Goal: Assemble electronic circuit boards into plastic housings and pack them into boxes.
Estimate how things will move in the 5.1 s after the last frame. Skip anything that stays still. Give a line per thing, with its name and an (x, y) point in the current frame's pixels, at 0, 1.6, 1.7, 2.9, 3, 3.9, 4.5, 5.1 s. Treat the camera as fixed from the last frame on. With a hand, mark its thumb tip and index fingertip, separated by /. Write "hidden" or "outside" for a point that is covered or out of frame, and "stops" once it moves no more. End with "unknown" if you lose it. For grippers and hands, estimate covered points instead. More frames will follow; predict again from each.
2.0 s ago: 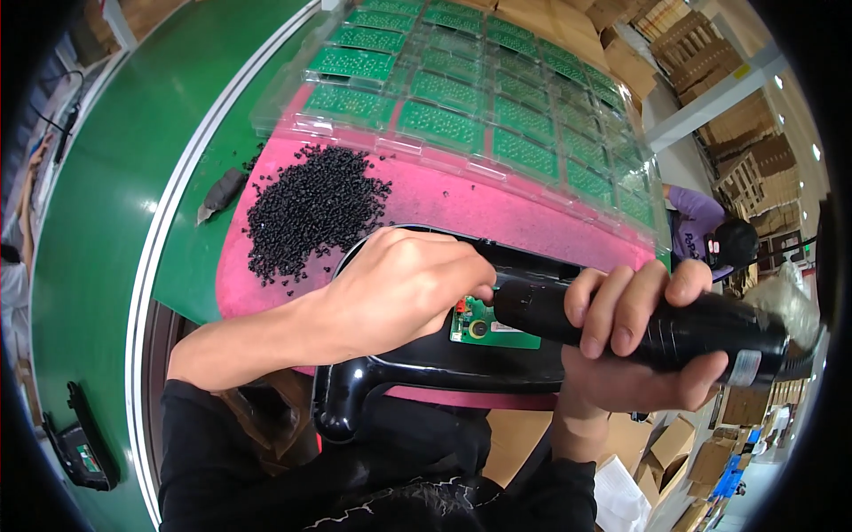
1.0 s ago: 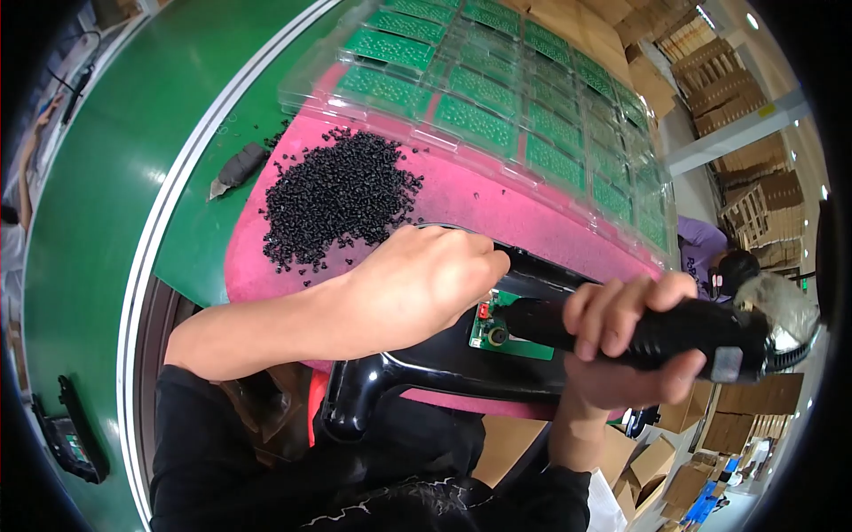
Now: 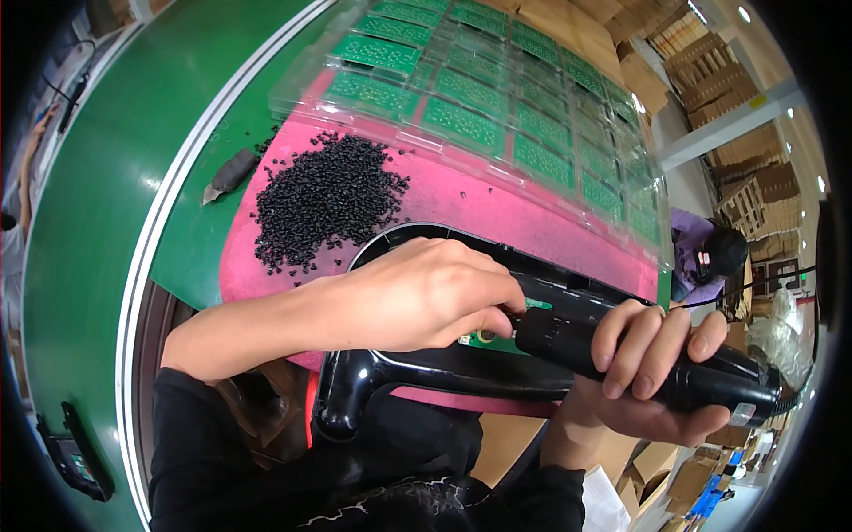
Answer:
black electric screwdriver: (642, 364) (650, 376) (652, 377) (639, 378) (635, 376) (601, 357) (614, 367) (655, 376)
left hand: (494, 325)/(499, 306) (492, 326)/(491, 310) (492, 327)/(489, 311) (469, 305)/(476, 299) (475, 292)/(481, 287) (461, 335)/(486, 314) (466, 350)/(496, 320) (500, 311)/(506, 308)
right hand: (725, 429)/(703, 340) (737, 424)/(714, 353) (734, 426)/(712, 355) (695, 427)/(661, 348) (686, 423)/(648, 344) (639, 384)/(602, 304) (681, 397)/(630, 318) (736, 421)/(718, 359)

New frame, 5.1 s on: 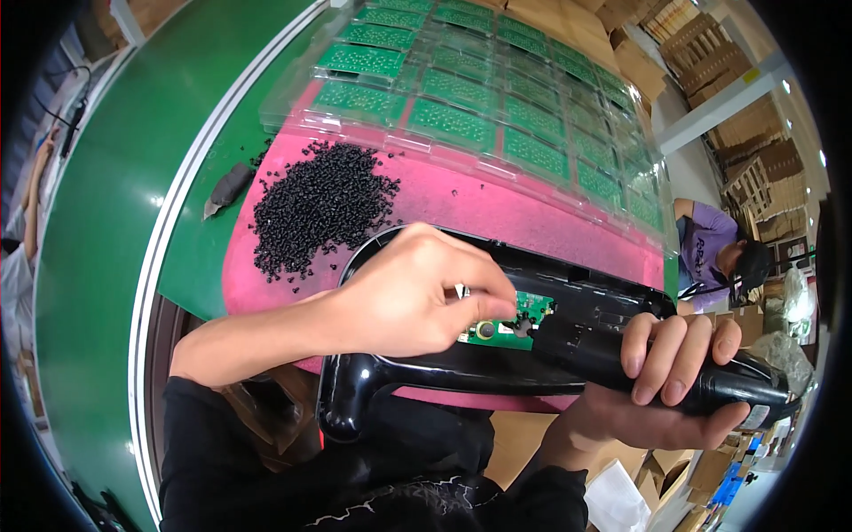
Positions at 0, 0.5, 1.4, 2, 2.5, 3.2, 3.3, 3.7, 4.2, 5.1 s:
black electric screwdriver: (655, 368) (664, 383) (658, 392) (667, 348) (662, 340) (621, 239) stops
black plastic housing with circuit board: (493, 343) (493, 343) (493, 343) (493, 343) (493, 343) (511, 346) (509, 346) (565, 315) (90, 146) (63, 304)
black plastic housing: hidden hidden hidden hidden hidden hidden hidden hidden (554, 447) (538, 464)
left hand: (495, 308)/(501, 304) (494, 323)/(508, 311) (488, 351)/(503, 320) (473, 342)/(494, 319) (456, 250)/(474, 219) (440, 272)/(434, 253) (438, 276)/(425, 262) (259, 303)/(285, 269) (54, 249)/(67, 234) (130, 109)/(145, 72)
right hand: (745, 414)/(724, 348) (745, 442)/(735, 376) (722, 454)/(710, 374) (691, 360)/(652, 307) (688, 379)/(654, 318) (690, 308)/(679, 283) (680, 408)/(661, 387) outside (582, 443)/(582, 444) (551, 472)/(541, 471)

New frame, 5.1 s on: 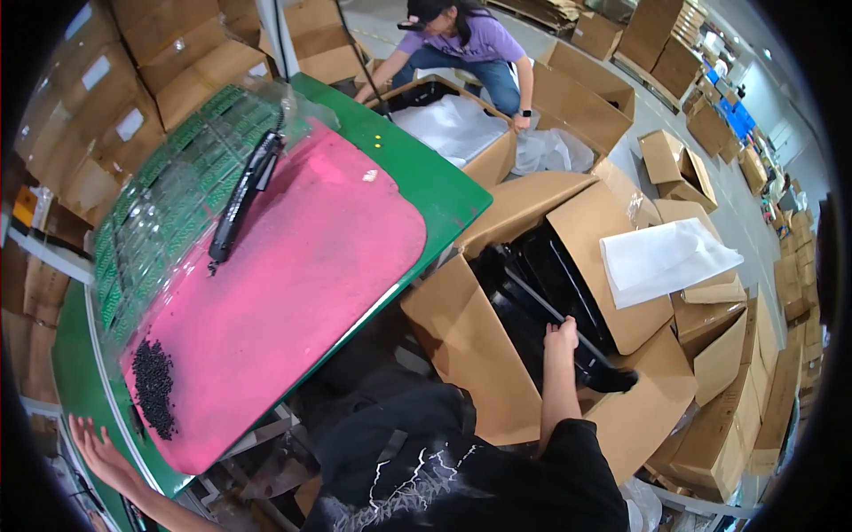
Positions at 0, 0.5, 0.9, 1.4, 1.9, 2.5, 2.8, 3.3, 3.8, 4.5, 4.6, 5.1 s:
black plastic housing: (552, 319) (494, 82) (298, 319) (281, 329) (284, 332) stops
green circuit board: hidden hidden hidden hidden (197, 139) (158, 318) (255, 406) (242, 370) (233, 344) (235, 344) (235, 345) (229, 347)
left hand: (81, 436)/(71, 419) (116, 373)/(119, 355) (209, 326)/(201, 307) (200, 341)/(197, 336) (200, 345)/(194, 332) (178, 360)/(182, 319) (249, 434)/(267, 408) (238, 406)/(216, 346) (239, 390)/(213, 347) (241, 391)/(214, 350) (242, 390)/(215, 351) (183, 356)/(174, 342)
right hand: (566, 311)/(561, 319) (518, 234)/(525, 228) (353, 341)/(335, 338) (207, 151)/(195, 145) (212, 151)/(200, 134) (223, 369)/(181, 292) (290, 383)/(263, 359) (295, 334)/(275, 306) (287, 338)/(254, 299) (290, 338)/(256, 301) (291, 337)/(256, 301) (284, 194)/(273, 149)

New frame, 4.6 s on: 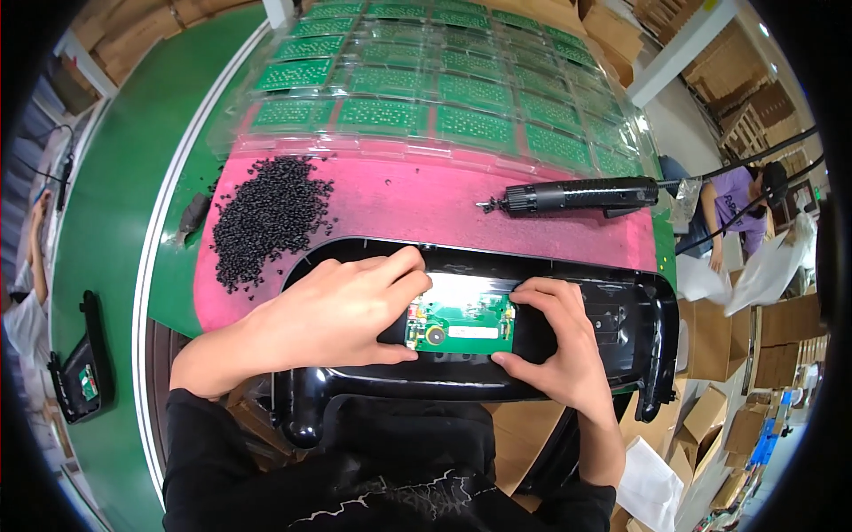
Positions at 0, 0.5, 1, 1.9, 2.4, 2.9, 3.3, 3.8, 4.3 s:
black electric screwdriver: (579, 197) (579, 197) (582, 154) (657, 388) (604, 432) (592, 422) (609, 381) (633, 322) (626, 300)
left hand: (402, 349)/(419, 287) (388, 265)/(384, 230) (331, 192)/(331, 175) (354, 182)/(342, 183) (425, 351)/(422, 330) (426, 356)/(426, 340) (431, 338)/(426, 318) (422, 351)/(426, 332) (412, 331)/(417, 325)
right hand: (505, 356)/(519, 299) (634, 259)/(657, 210) (620, 139)/(641, 121) (767, 439)/(777, 309) outside/(731, 394) outside/(710, 408) (717, 458)/(704, 338) (670, 329)/(642, 262) (640, 314)/(607, 242)

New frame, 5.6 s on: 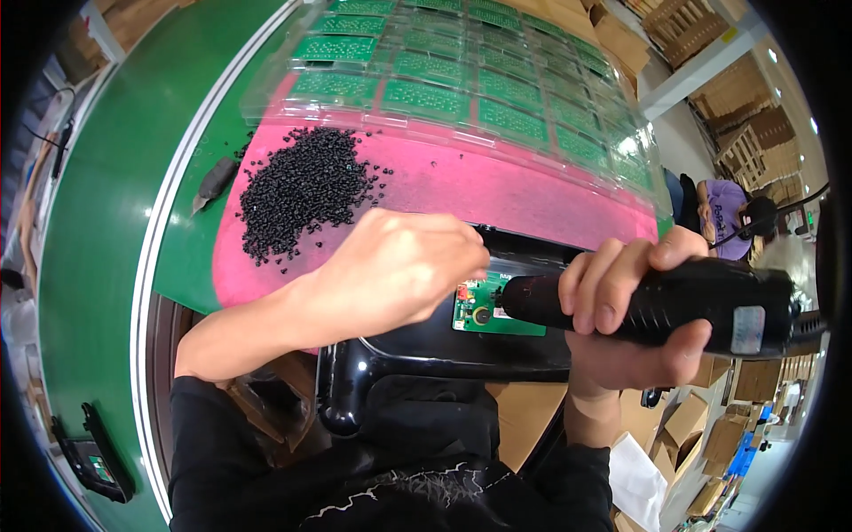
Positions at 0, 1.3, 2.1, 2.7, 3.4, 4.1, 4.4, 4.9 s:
black electric screwdriver: (646, 306) (643, 338) (626, 283) (635, 301) (623, 339) (602, 337) (631, 360) (684, 353)
left hand: (466, 276)/(468, 261) (472, 316)/(476, 300) (461, 281)/(454, 271) (455, 295)/(447, 279) (469, 290)/(469, 279) (455, 294)/(465, 283) (468, 322)/(492, 301) (476, 316)/(497, 286)
right hand: (720, 349)/(667, 243) (733, 401)/(715, 310) (659, 311)/(613, 229) (697, 337)/(638, 247) (666, 383)/(622, 288) (598, 400)/(570, 292) (695, 452)/(678, 327) (725, 398)/(697, 304)

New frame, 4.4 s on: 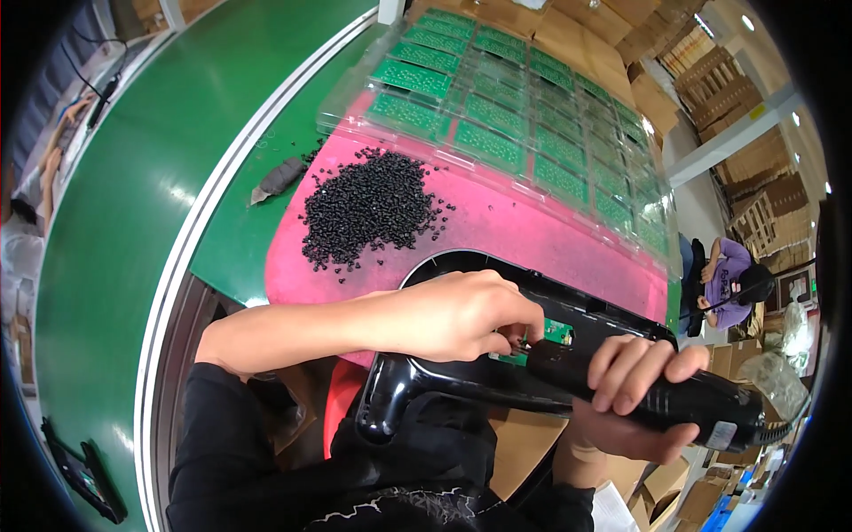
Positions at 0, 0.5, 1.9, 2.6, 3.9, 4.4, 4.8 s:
black electric screwdriver: (642, 388) (682, 388) (645, 274) stops
black plastic housing: (513, 359) (513, 359) (529, 347) (162, 134) (82, 229) stops
green circuit board: (539, 336) (539, 336) (520, 341) (152, 148) (84, 236) stops
black plastic housing: hidden hidden hidden (560, 459) (628, 402) (516, 308) (507, 329)
left hand: (503, 351)/(526, 335) (512, 346)/(533, 322) (468, 273)/(461, 258) (114, 252)/(119, 230) outside/(564, 496) (431, 293)/(458, 257) (509, 285)/(517, 267)
right hand: (691, 456)/(681, 363) (714, 418)/(696, 349) (691, 428)/(706, 422) (494, 441)/(500, 448) (683, 521)/(701, 459) (553, 402)/(560, 384) (578, 180)/(587, 177)

